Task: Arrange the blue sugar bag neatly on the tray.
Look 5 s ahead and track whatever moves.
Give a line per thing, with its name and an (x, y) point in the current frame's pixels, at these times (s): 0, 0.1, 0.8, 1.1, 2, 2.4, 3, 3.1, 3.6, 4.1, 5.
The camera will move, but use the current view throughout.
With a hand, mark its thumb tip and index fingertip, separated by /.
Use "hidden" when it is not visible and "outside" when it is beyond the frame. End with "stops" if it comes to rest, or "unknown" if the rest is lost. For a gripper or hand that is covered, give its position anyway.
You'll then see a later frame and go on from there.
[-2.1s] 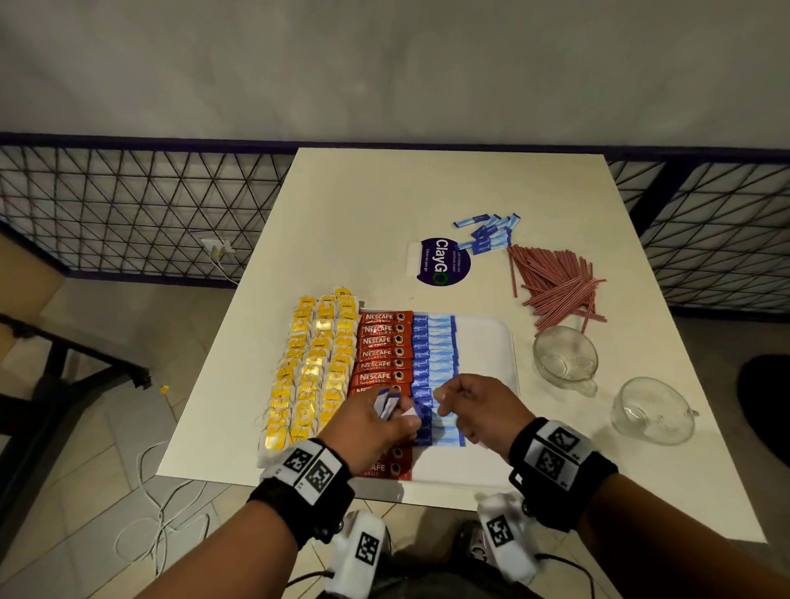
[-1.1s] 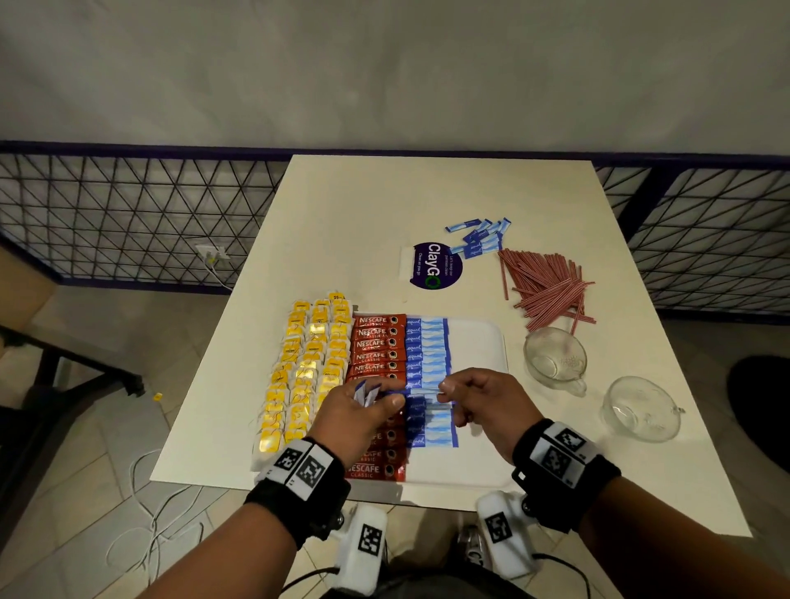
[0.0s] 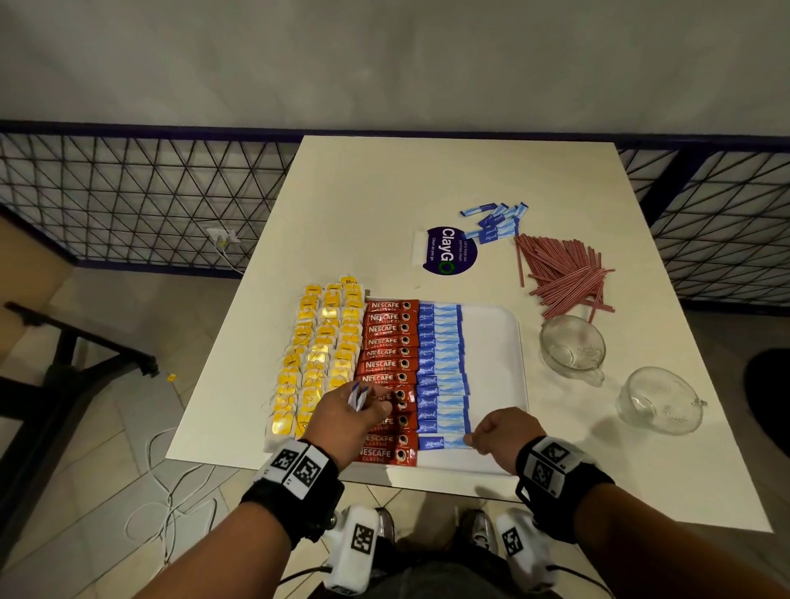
small bunch of blue sugar sachets: (359, 396) (359, 396) (360, 398) (387, 406) (378, 386) (372, 376) (357, 399) (357, 399) (355, 403) (358, 405) hidden
blue sugar sachet: hidden hidden hidden hidden (441, 390) (439, 387) (446, 454) (444, 454) (442, 455) (436, 455) hidden
left hand: (387, 402)/(388, 391) (387, 401)/(386, 390) (389, 403)/(388, 392) (416, 417)/(408, 392) (415, 394)/(419, 389) (411, 388)/(407, 369) (389, 406)/(386, 400) (389, 406)/(385, 401) (390, 410)/(386, 404) (393, 411)/(389, 406) (436, 451)/(441, 426)
right hand: (461, 438)/(478, 446) (461, 436)/(479, 445) (459, 433)/(477, 442) (431, 403)/(437, 407) (456, 373)/(455, 388) (459, 385)/(460, 379) (469, 456)/(477, 462) (467, 456)/(480, 462) (455, 457)/(481, 448) (443, 450)/(450, 445) (426, 408)/(433, 414)

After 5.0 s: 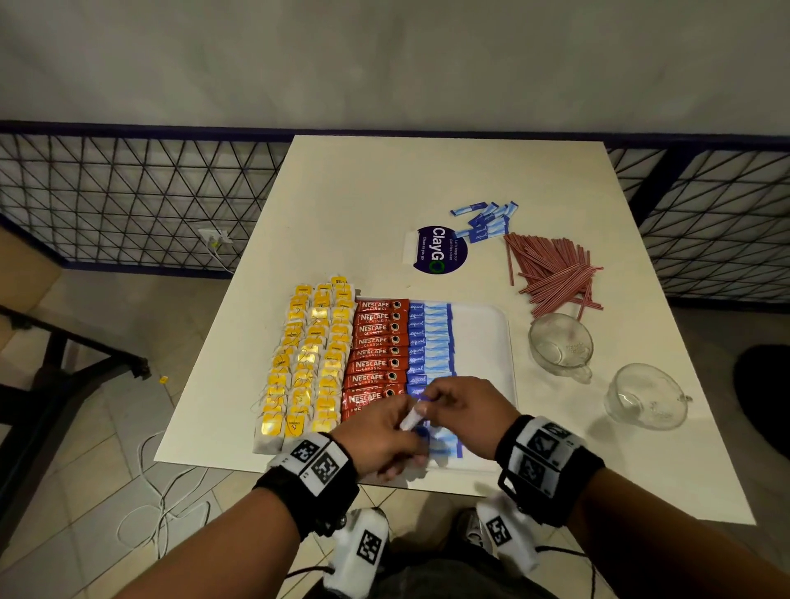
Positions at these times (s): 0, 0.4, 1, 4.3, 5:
blue sugar sachet: (412, 419) (437, 400) (444, 453) hidden hidden
left hand: (425, 449)/(430, 425) (414, 399)/(423, 392) (426, 441)/(432, 441) unknown
right hand: (415, 406)/(421, 412) (453, 390)/(451, 397) (458, 450)/(458, 449) unknown

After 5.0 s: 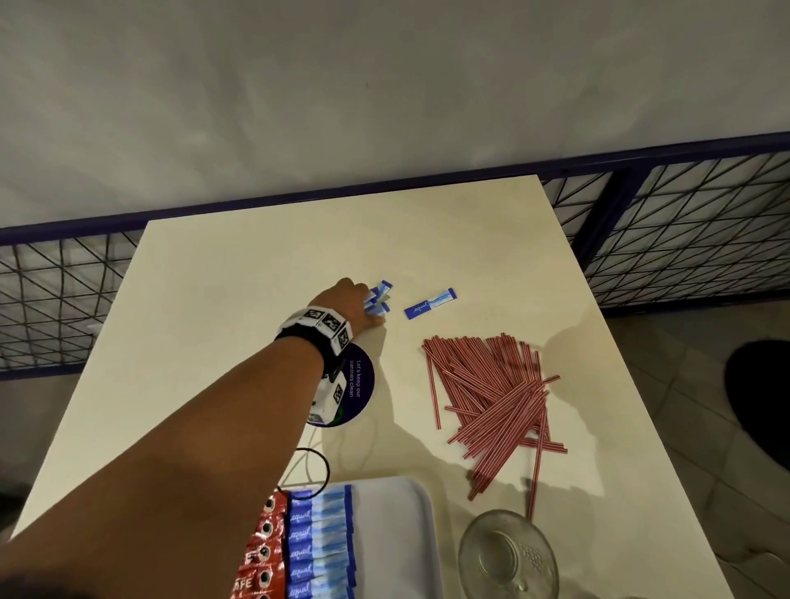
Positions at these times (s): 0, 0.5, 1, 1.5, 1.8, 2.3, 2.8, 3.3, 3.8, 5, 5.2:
large bunch of blue sugar sachets: hidden hidden hidden hidden outside outside (183, 533) (99, 595) outside (154, 572) (174, 548)
blue sugar sachet: hidden hidden hidden hidden hidden outside (234, 580) (326, 488) (323, 497) hidden hidden
blue sugar sachet: hidden hidden hidden hidden hidden hidden hidden hidden hidden outside (209, 565)

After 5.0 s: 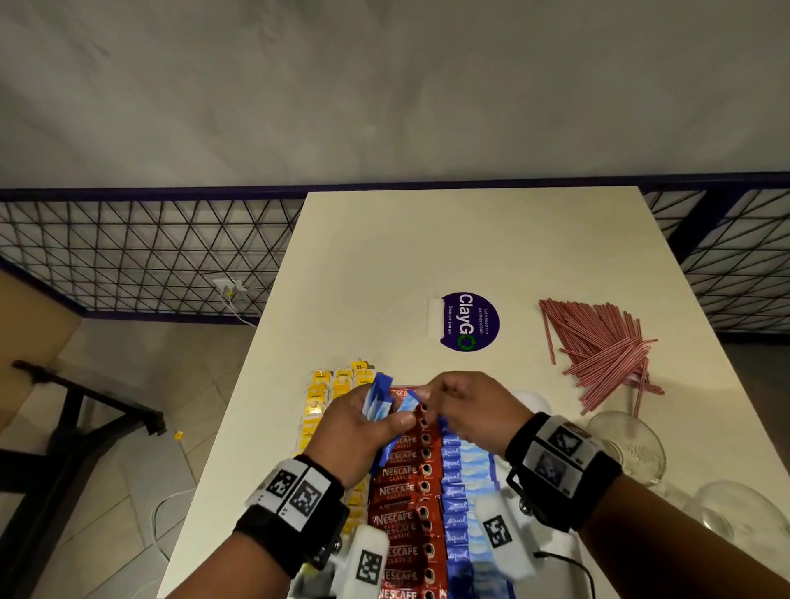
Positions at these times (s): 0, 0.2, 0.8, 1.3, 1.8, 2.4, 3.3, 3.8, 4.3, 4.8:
large bunch of blue sugar sachets: (379, 399) (388, 389) (362, 400) (347, 410) (347, 413) (364, 417) (393, 402) (384, 382) (372, 371) (391, 373)
blue sugar sachet: (406, 406) (429, 391) (476, 402) (464, 408) (463, 409) (465, 408) hidden hidden hidden hidden
blue sugar sachet: hidden hidden hidden hidden hidden hidden (434, 395) (437, 380) (438, 372) (441, 387)
left hand: (417, 412)/(404, 403) (422, 411)/(408, 403) (387, 406)/(380, 415) (370, 416)/(366, 422) (369, 420)/(367, 426) (389, 427)/(382, 432) (422, 406)/(422, 411) (415, 379)/(418, 380) (404, 374)/(402, 371) (425, 373)/(424, 381)
right hand: (417, 389)/(425, 413) (450, 376)/(448, 389) (510, 411)/(501, 413) (485, 405)/(482, 422) (484, 406)/(481, 420) (495, 401)/(493, 417) (449, 380)/(451, 394) (462, 368)/(457, 376) (465, 371)/(463, 374) (444, 396)/(440, 410)

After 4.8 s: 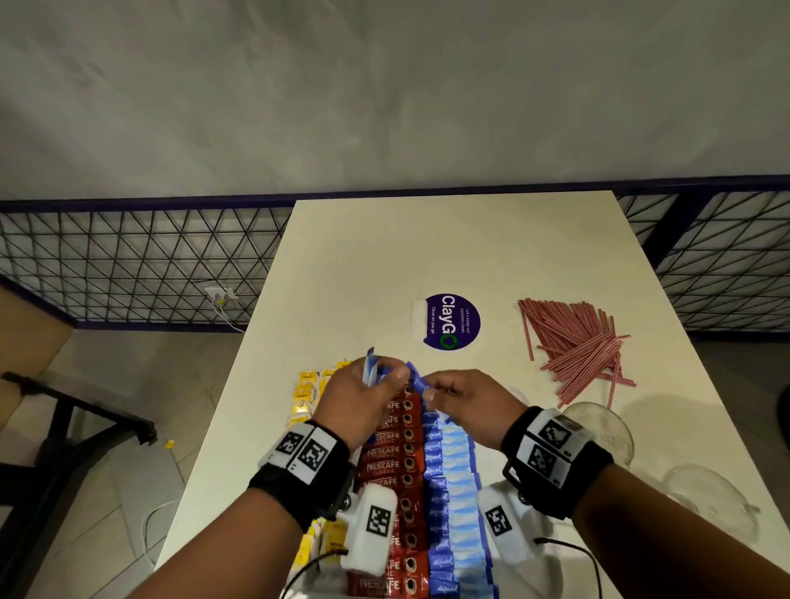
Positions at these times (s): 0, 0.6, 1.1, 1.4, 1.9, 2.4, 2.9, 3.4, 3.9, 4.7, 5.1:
large bunch of blue sugar sachets: (370, 368) (346, 383) (330, 399) (324, 403) (323, 403) (396, 405) (365, 388) (373, 385) (352, 420) (341, 423) (341, 425)
blue sugar sachet: (417, 380) (455, 400) (447, 412) (444, 411) (443, 409) hidden hidden hidden hidden hidden hidden
blue sugar sachet: hidden hidden hidden hidden hidden hidden (419, 381) (432, 393) (450, 425) stops
left hand: (403, 368)/(402, 376) (373, 375)/(374, 387) (356, 389)/(357, 402) (349, 395)/(352, 407) (345, 389)/(352, 407) (397, 361)/(408, 383) (396, 397)/(391, 414) (397, 388)/(395, 409) (372, 417)/(371, 441) (359, 423)/(361, 441) (361, 423)/(362, 441)
right hand: (420, 389)/(417, 402) (484, 401)/(479, 403) (470, 414)/(464, 420) (461, 404)/(466, 426) (457, 400)/(476, 426) (402, 399)/(410, 408) (438, 369)/(442, 382) (462, 388)/(461, 392) (476, 433)/(475, 431) (476, 420)/(478, 430) (463, 418)/(469, 426)

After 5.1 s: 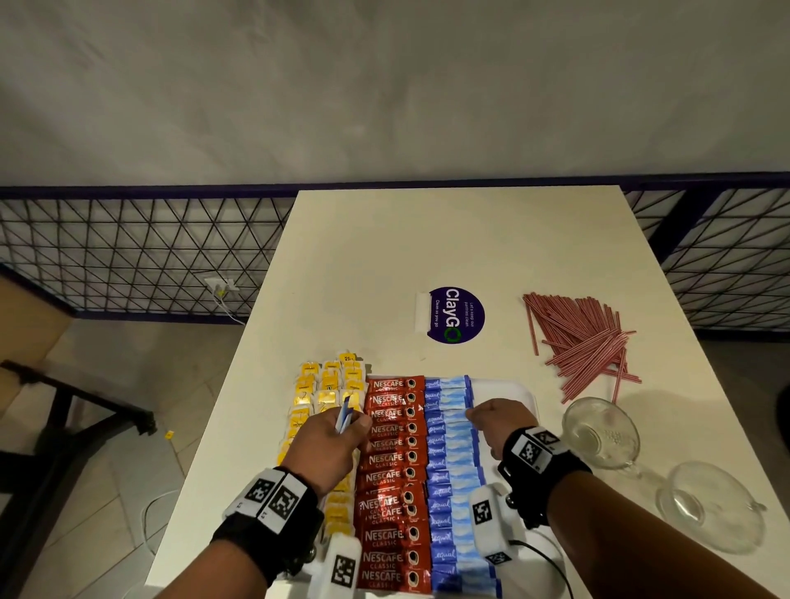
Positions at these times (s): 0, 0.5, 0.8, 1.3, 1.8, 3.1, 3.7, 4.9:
large bunch of blue sugar sachets: (344, 416) (345, 416) (345, 416) (414, 400) (388, 387) (346, 402) stops
blue sugar sachet: hidden hidden hidden hidden (434, 381) (451, 427) stops
left hand: (365, 415)/(365, 433) (365, 414)/(364, 433) (368, 413)/(365, 433) (452, 430)/(439, 406) (410, 390)/(420, 385) (372, 404)/(371, 399) stops
right hand: (466, 411)/(473, 420) (462, 407)/(474, 420) (483, 390)/(491, 421) (415, 389)/(418, 397) (453, 360)/(451, 373) (478, 429)/(476, 431) (472, 415)/(482, 425) (468, 420)/(478, 432)

